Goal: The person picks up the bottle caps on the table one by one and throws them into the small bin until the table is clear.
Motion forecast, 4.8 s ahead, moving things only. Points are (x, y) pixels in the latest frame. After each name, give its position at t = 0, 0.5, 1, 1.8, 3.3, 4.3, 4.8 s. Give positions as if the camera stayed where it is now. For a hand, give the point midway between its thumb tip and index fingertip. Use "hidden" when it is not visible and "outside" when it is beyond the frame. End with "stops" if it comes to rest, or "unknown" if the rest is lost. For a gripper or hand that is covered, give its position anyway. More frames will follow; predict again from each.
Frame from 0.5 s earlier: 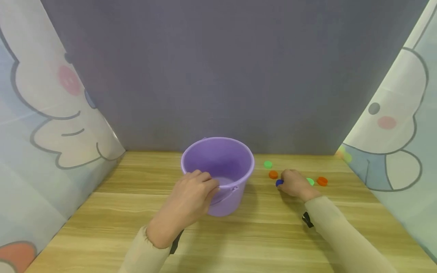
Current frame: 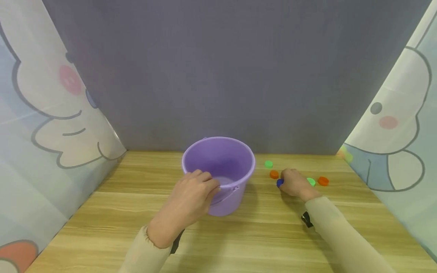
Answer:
dark blue bottle cap: (281, 183) (279, 177) (275, 174) (270, 165) (260, 160) (263, 152) (265, 149)
right hand: (285, 188) (281, 182) (277, 175) (272, 167) (261, 162) (264, 152) (265, 151)

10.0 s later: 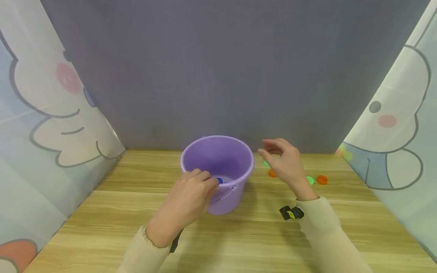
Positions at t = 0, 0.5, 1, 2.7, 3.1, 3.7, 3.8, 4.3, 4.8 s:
orange bottle cap: (272, 174) (272, 174) (272, 174) (272, 173) (272, 172) (269, 170) (269, 170) (266, 170) (264, 168)
right hand: (262, 148) (269, 152) (273, 158) (275, 176) (277, 177) (271, 176) (270, 176) (268, 173) (266, 170)

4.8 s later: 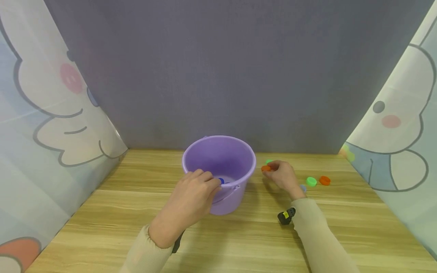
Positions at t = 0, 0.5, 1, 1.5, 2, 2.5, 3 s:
orange bottle cap: (266, 168) (263, 167) (264, 165) (266, 162) (266, 159) (266, 156) hidden
right hand: (268, 171) (265, 169) (266, 166) (267, 162) (268, 160) (268, 157) unknown

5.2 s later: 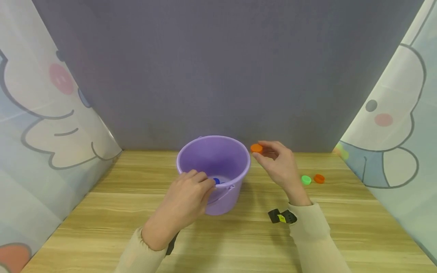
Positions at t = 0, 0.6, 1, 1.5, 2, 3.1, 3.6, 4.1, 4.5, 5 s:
orange bottle cap: (256, 148) (251, 150) (249, 150) (244, 147) (236, 148) hidden hidden hidden hidden hidden
right hand: (257, 150) (251, 151) (249, 151) (244, 150) (235, 150) (237, 145) (246, 143) (254, 143) (257, 143) (258, 142)

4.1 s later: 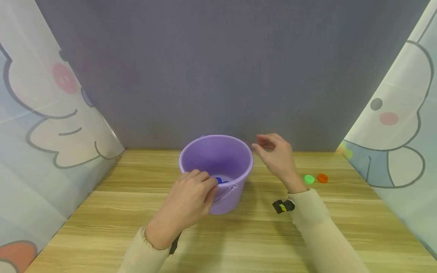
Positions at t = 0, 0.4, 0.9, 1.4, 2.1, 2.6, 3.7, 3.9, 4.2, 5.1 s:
right hand: (256, 142) (260, 143) (261, 141) (260, 142) (264, 143) (266, 146) (269, 168) (272, 170) (273, 170) (266, 166)

